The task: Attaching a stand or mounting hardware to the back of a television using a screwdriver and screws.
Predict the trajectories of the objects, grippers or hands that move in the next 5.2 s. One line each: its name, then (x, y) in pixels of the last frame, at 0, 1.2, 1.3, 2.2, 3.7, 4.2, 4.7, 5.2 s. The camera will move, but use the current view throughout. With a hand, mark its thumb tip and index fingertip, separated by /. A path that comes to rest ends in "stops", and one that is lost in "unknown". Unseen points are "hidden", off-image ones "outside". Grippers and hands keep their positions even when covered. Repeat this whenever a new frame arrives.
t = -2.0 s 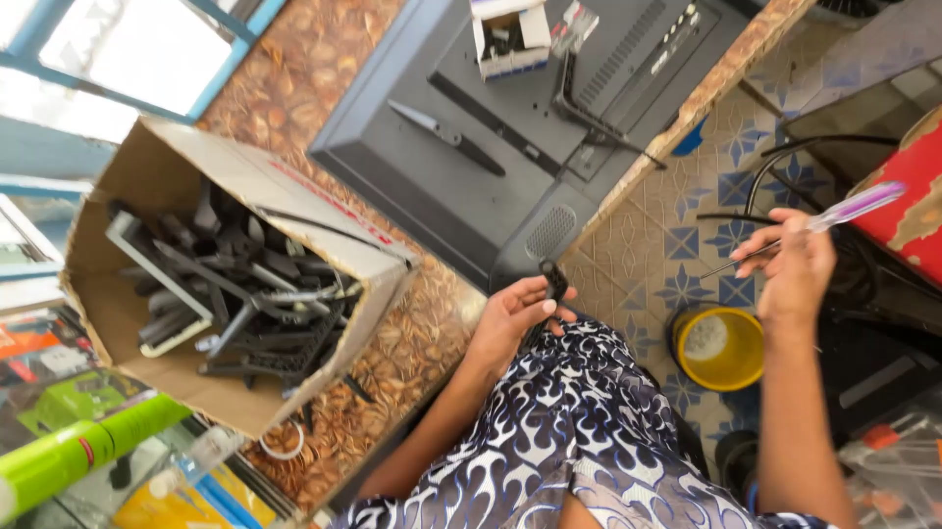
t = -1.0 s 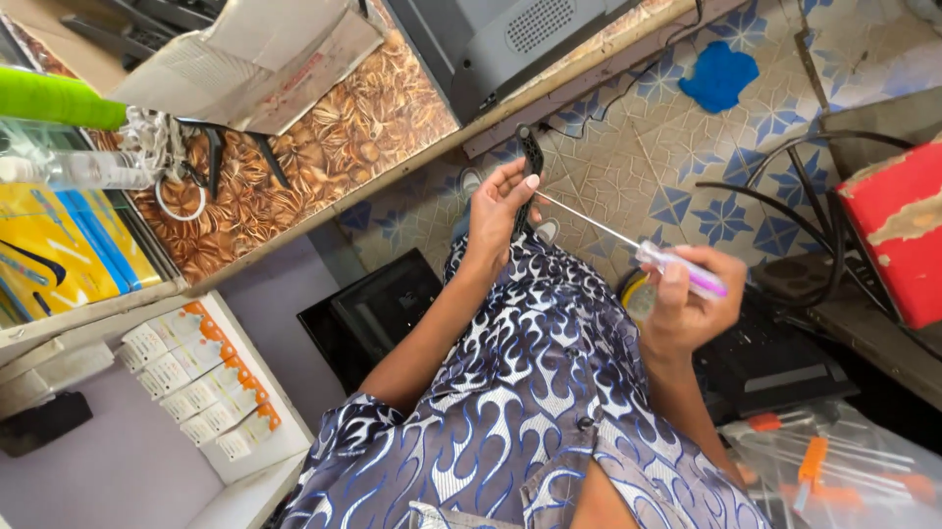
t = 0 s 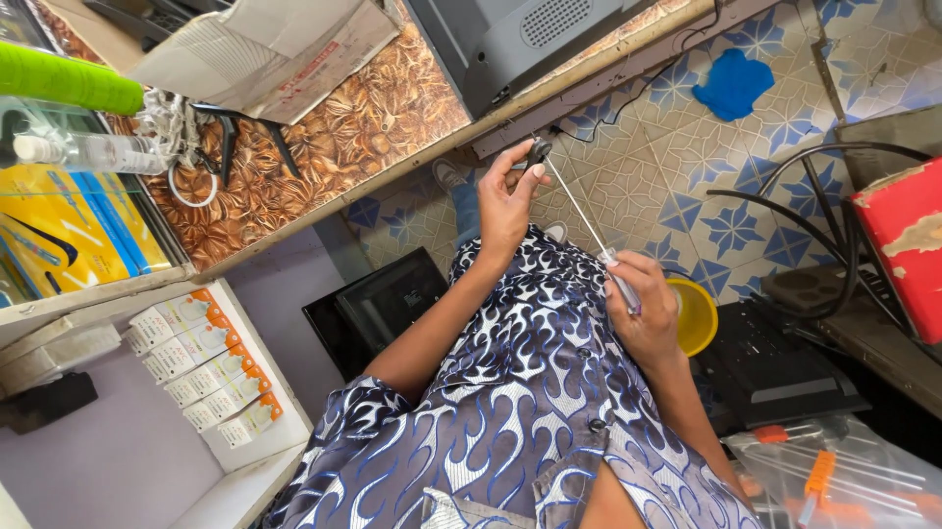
purple-handled screwdriver: (606, 257) (572, 211) (568, 212) (568, 213) (560, 211) stops
black plastic TV stand leg: (536, 154) (504, 119) (505, 119) (495, 120) (498, 113) stops
left hand: (540, 167)/(531, 139) (508, 129)/(492, 113) (501, 129)/(488, 111) (511, 128)/(496, 109) (509, 122)/(489, 47) stops
right hand: (610, 281)/(612, 263) (559, 220)/(574, 196) (559, 221)/(570, 203) (586, 209)/(554, 210) (560, 214)/(562, 210) (550, 221)/(560, 214) (545, 218)/(560, 205) (545, 218)/(553, 200)

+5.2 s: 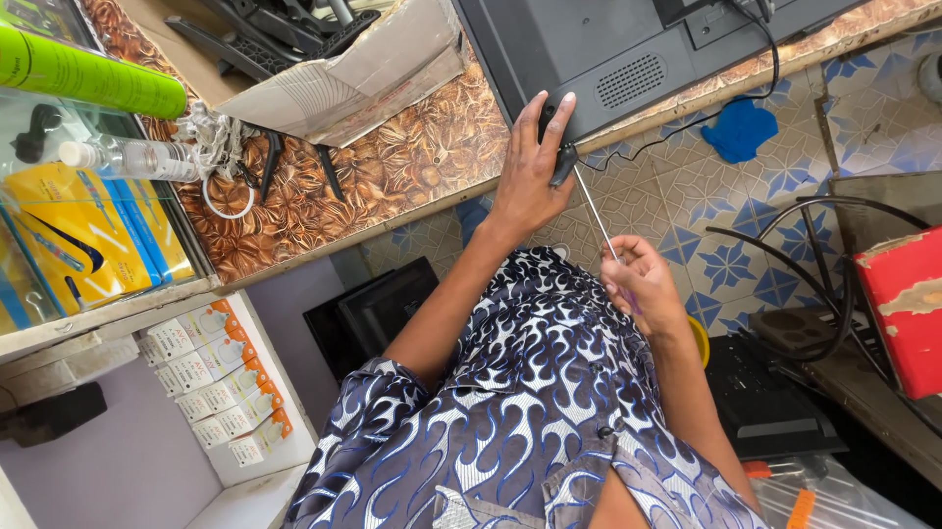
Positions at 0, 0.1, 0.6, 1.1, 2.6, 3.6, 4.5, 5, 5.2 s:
purple-handled screwdriver: (614, 257) (613, 254) (614, 250) (609, 255) (600, 230) (601, 228) (608, 245) (624, 254) (641, 257)
left hand: (569, 171)/(570, 99) (569, 167)/(570, 99) (569, 164)/(570, 98) (567, 165)/(570, 96) (567, 171)/(571, 103) (577, 167)/(554, 96) (575, 165)/(550, 95) (549, 159)/(540, 102) (544, 157)/(534, 101)
right hand: (601, 266)/(606, 248) (604, 258)/(608, 243) (605, 258)/(607, 232) (598, 264)/(602, 235) (604, 254)/(599, 226) (599, 261)/(598, 225) (612, 251)/(601, 221) (629, 275)/(622, 241) (649, 286)/(642, 248)

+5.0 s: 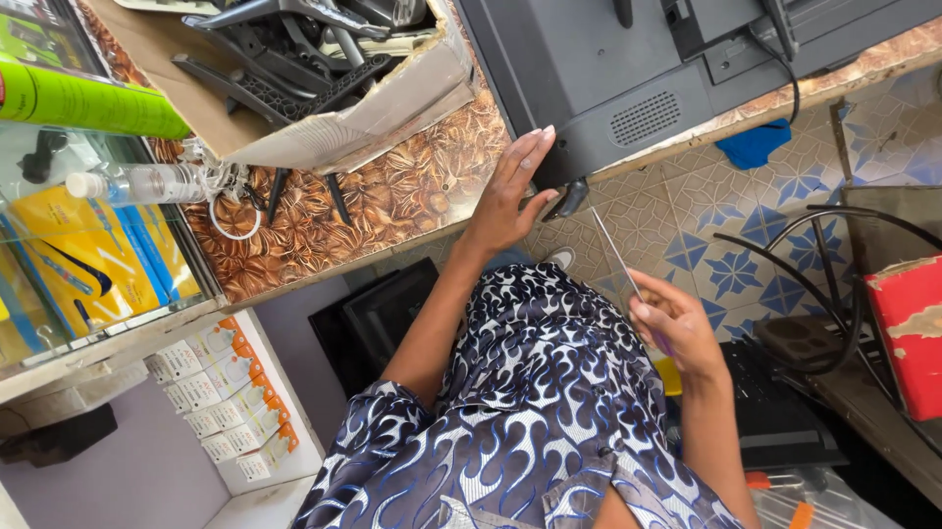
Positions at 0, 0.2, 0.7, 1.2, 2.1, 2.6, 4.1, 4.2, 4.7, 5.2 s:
purple-handled screwdriver: (634, 287) (652, 290) (662, 273) (697, 167) (607, 109) (592, 111) (590, 125) (592, 112) (592, 116) (593, 121)
right hand: (639, 310)/(633, 272) (659, 320)/(653, 280) (672, 292)/(655, 245) (703, 200)/(704, 151) (592, 125)/(641, 113) (577, 118)/(614, 114) (594, 147)/(619, 128) (664, 129)/(611, 116) (592, 139)/(645, 121) (648, 130)/(630, 120)

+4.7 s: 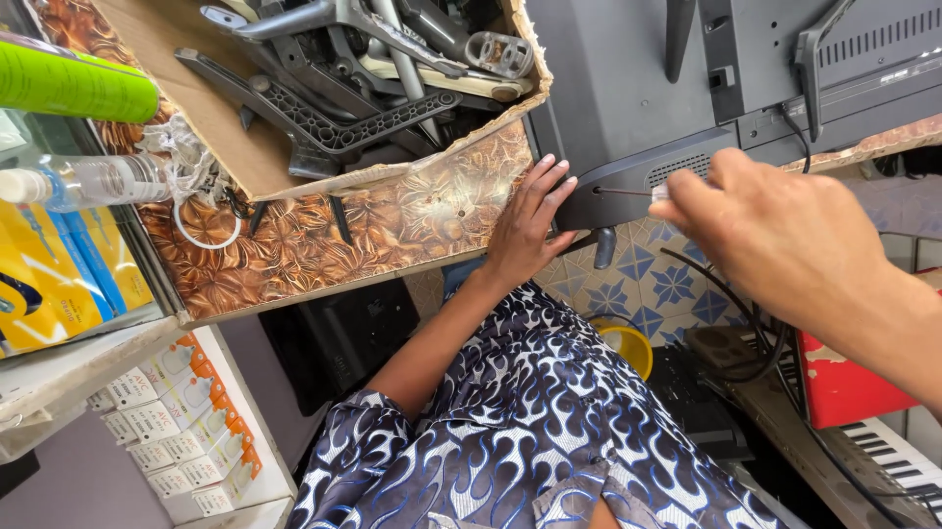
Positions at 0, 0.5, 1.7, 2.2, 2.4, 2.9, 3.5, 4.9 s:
purple-handled screwdriver: (659, 193) (659, 196) (666, 192) (662, 199) (670, 199) (660, 195) (701, 257) (753, 375)
right hand: (659, 216)/(714, 208) (715, 216)/(701, 205) (672, 215)/(710, 215) (671, 212)/(687, 200) (671, 213)/(700, 212) (667, 209)/(671, 190) (691, 278)/(717, 257) (754, 384)/(773, 376)

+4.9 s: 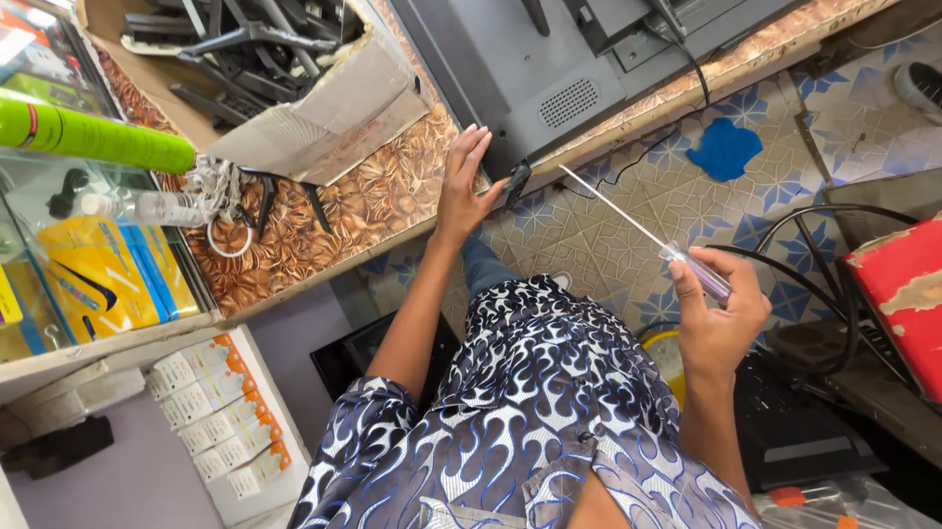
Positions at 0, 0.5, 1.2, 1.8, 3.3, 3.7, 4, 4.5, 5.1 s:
purple-handled screwdriver: (671, 253) (714, 280) (695, 284) (680, 284) (667, 256) (666, 243) (655, 235) (665, 233) (636, 250)
black plastic TV stand leg: (517, 181) (515, 183) (513, 179) (514, 177) (518, 172) (523, 170) (519, 171) (533, 160) (527, 171)
left hand: (511, 178)/(492, 133) (514, 204)/(503, 193) (517, 195)/(514, 190) (518, 193)/(513, 191) (526, 189)/(515, 182) (545, 178)/(518, 191) (538, 176)/(517, 195) (550, 162)/(543, 178) (537, 174)/(505, 183)
right hand: (671, 260)/(694, 251) (720, 291)/(736, 283) (699, 297)/(719, 287) (683, 296)/(701, 285) (678, 267)/(673, 251) (676, 252)/(671, 237) (669, 243)/(662, 231) (679, 241)/(670, 229) (652, 263)/(642, 249)

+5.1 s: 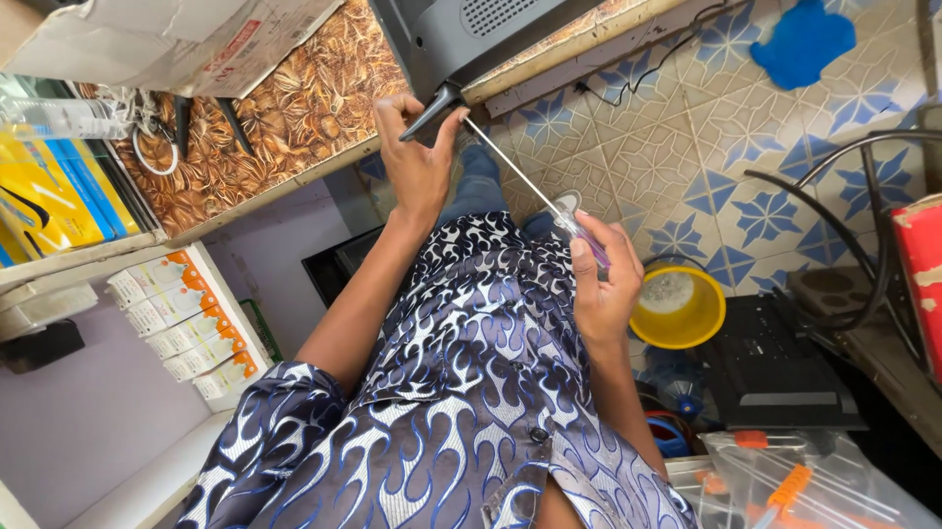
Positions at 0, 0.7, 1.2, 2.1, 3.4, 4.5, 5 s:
purple-handled screwdriver: (565, 220) (528, 223) (500, 226) (498, 218) (499, 207) (513, 201) (450, 135)
left hand: (460, 108)/(421, 117) (471, 107)/(405, 28) (469, 111)/(400, 12) (461, 113)/(399, 18) (459, 101)/(405, 13) (430, 98)/(408, 42) (428, 85)/(419, 38)
right hand: (578, 241)/(577, 218) (532, 247)/(538, 216) (494, 247)/(507, 212) (485, 231)/(490, 209) (494, 215)/(491, 194) (501, 181)/(491, 168) (436, 115)/(451, 87)

